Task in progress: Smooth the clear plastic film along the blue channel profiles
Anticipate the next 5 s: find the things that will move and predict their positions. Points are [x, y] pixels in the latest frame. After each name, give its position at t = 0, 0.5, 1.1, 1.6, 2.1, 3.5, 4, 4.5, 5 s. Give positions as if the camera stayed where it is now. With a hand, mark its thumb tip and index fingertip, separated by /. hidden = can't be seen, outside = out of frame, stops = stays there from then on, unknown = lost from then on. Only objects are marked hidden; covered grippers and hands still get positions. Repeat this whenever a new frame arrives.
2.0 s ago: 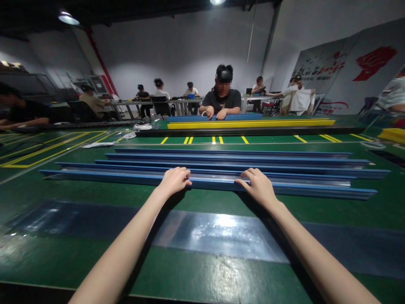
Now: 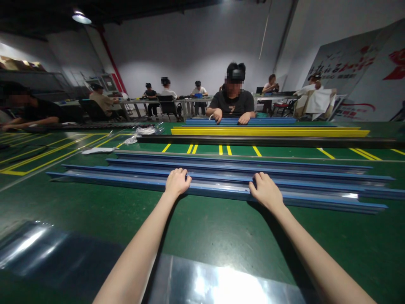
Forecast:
long blue channel profile: [240, 169] [240, 169] [240, 169] [240, 169] [235, 170] [241, 204] [245, 217] [244, 219] [241, 213]
left hand: [188, 175]/[187, 176] [188, 178]/[187, 179] [190, 182]/[189, 181] [207, 165]/[207, 161] [217, 172]/[214, 159] [215, 223]/[209, 192] [218, 237]/[213, 205] [215, 232]/[209, 204] [189, 204]/[190, 200]
right hand: [251, 181]/[252, 181] [254, 186]/[256, 185] [258, 187]/[259, 187] [253, 168]/[254, 168] [246, 174]/[249, 162] [271, 221]/[276, 198] [272, 239]/[276, 215] [271, 240]/[276, 217] [269, 230]/[276, 212]

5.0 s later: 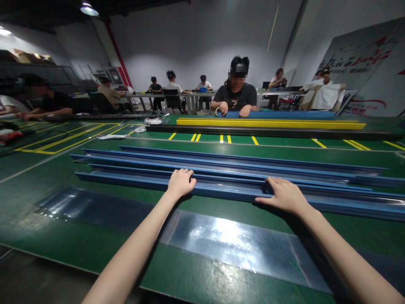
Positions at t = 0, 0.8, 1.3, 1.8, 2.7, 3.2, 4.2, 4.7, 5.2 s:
long blue channel profile: [236, 189] [234, 184] [234, 180] [231, 178] [224, 178] [222, 180] [198, 178] [184, 175] [172, 173]
left hand: [193, 177]/[193, 175] [190, 173]/[193, 170] [187, 167]/[190, 166] [187, 165]/[189, 164] [188, 164]/[189, 164] [189, 165]/[187, 167] [211, 167]/[209, 173] [198, 165]/[195, 171] [229, 171]/[226, 173]
right hand: [257, 197]/[265, 186] [253, 193]/[261, 182] [245, 187]/[256, 178] [242, 186]/[252, 176] [242, 184]/[252, 173] [241, 187]/[251, 175] [237, 187]/[242, 174] [261, 188]/[262, 176] [234, 184]/[239, 173]

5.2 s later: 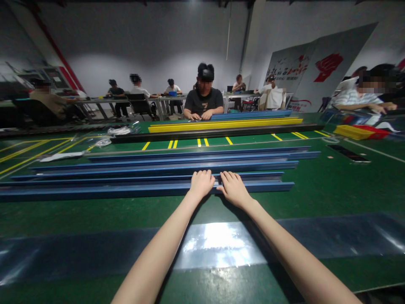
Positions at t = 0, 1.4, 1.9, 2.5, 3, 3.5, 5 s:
long blue channel profile: [152, 188] [138, 188] [144, 187] [144, 187] [148, 187] stops
clear plastic film strip: [198, 246] [198, 246] [198, 246] [198, 246] [198, 246] [209, 247] [207, 205]
left hand: [211, 175]/[209, 177] [196, 174]/[195, 173] [220, 178]/[217, 173] [219, 178]/[216, 173] [237, 224]/[234, 216] [239, 246]/[235, 221] [229, 185]/[230, 186]
right hand: [217, 186]/[220, 174] [239, 182]/[243, 171] [239, 183]/[243, 171] [240, 186]/[242, 172] [249, 194]/[246, 178] [251, 194]/[249, 185] [247, 190]/[250, 193]

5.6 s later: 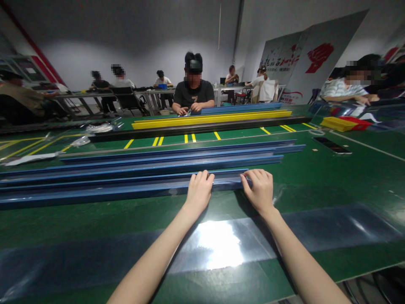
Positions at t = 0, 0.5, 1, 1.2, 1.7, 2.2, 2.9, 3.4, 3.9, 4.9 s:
clear plastic film strip: [187, 194] [188, 192] [187, 189] [187, 188] [186, 185] [186, 182] [185, 181] [184, 180] [186, 183] [186, 183]
left hand: [207, 183]/[212, 182] [222, 198]/[227, 180] [220, 194]/[227, 181] [222, 194]/[226, 181] [220, 190]/[222, 179] [220, 189]/[217, 176] [222, 189]/[219, 176] [215, 182]/[210, 175] [222, 189]/[221, 181] [217, 190]/[218, 181]
right hand: [243, 176]/[243, 179] [254, 172]/[254, 174] [249, 177]/[242, 170] [233, 184]/[229, 175] [234, 182]/[231, 172] [248, 176]/[248, 171] [245, 176]/[244, 174] [244, 177]/[245, 176] [227, 187]/[225, 178] [231, 184]/[228, 179]

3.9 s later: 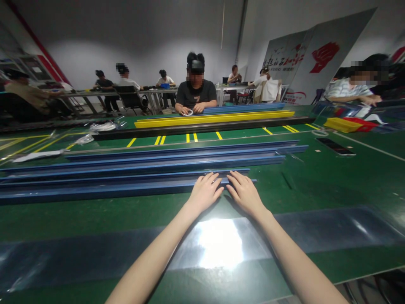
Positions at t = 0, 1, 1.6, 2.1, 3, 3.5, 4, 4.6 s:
left hand: [223, 188]/[222, 180] [218, 189]/[219, 181] [219, 190]/[217, 178] [217, 189]/[214, 180] [214, 192]/[214, 179] [212, 190]/[210, 178] [213, 191]/[214, 179] [209, 191]/[206, 178]
right hand: [227, 186]/[226, 177] [232, 184]/[229, 179] [235, 182]/[232, 180] [242, 178]/[240, 176] [233, 184]/[230, 175] [238, 181]/[236, 174] [231, 186]/[228, 177] [235, 182]/[234, 177]

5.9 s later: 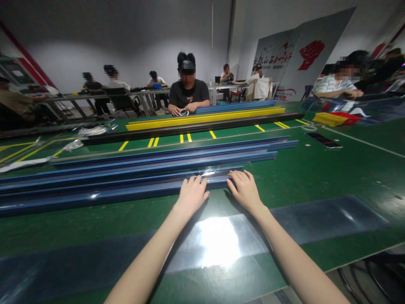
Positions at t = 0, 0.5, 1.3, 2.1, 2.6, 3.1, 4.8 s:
left hand: [207, 192]/[206, 182] [203, 190]/[199, 183] [210, 189]/[211, 181] [219, 186]/[217, 176] [219, 185]/[217, 178] [219, 185]/[217, 180] [219, 183]/[213, 180]
right hand: [228, 180]/[227, 177] [225, 184]/[223, 179] [256, 168]/[251, 167] [247, 166]/[247, 173] [247, 165]/[244, 173] [242, 169]/[242, 173] [242, 169]/[242, 174]

